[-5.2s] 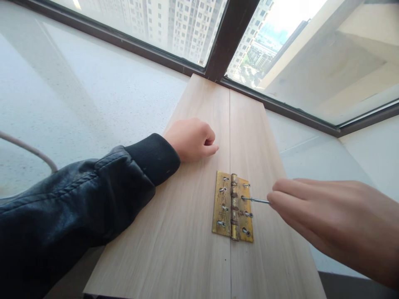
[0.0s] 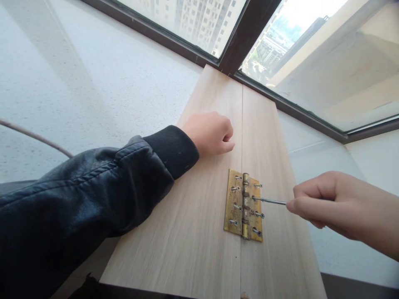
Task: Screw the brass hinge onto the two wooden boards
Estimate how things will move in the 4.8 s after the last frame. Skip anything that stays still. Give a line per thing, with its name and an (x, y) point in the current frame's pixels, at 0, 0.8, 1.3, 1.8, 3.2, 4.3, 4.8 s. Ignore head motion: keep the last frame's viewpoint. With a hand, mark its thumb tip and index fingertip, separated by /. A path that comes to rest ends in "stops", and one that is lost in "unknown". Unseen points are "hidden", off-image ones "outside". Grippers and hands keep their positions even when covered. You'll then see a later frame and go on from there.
black-handled screwdriver: (297, 205) (298, 206) (299, 206) (294, 214) (298, 210) (294, 212) hidden
left hand: (227, 144)/(216, 149) (227, 144)/(214, 147) (228, 143)/(216, 142) stops

